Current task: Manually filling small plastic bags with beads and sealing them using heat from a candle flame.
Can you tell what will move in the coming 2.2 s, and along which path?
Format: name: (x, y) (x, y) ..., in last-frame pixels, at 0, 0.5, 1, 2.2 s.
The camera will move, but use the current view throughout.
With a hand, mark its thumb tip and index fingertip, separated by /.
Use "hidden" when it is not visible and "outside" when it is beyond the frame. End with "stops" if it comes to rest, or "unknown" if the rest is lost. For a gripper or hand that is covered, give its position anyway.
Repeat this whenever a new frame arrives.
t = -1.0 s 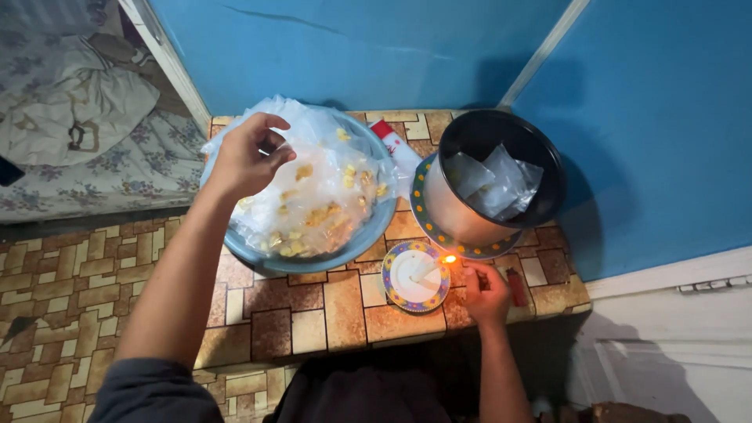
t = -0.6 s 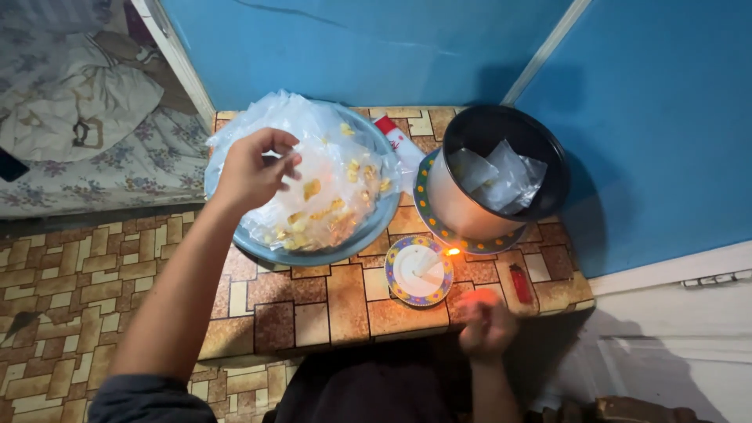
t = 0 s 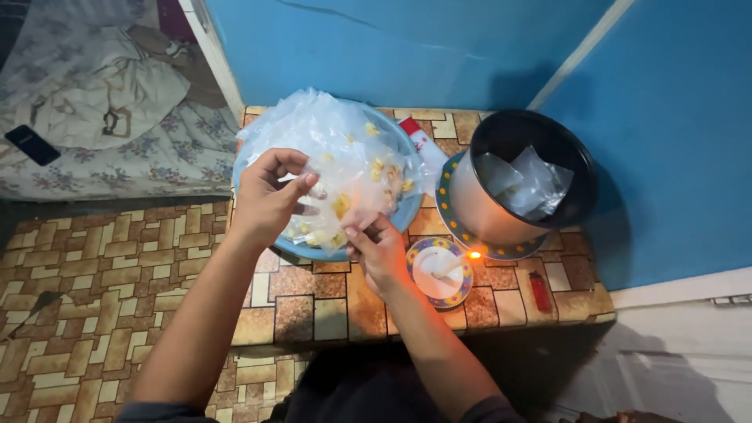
small clear plastic bag with yellow beads: (335, 197) (320, 183) (313, 193) (397, 278)
left hand: (318, 174)/(309, 159) (292, 146)/(281, 137) (293, 168)/(297, 148) (401, 260)/(408, 257)
right hand: (347, 227)/(358, 223) (343, 216)/(351, 216) (353, 213)/(372, 190) (408, 291)/(418, 294)

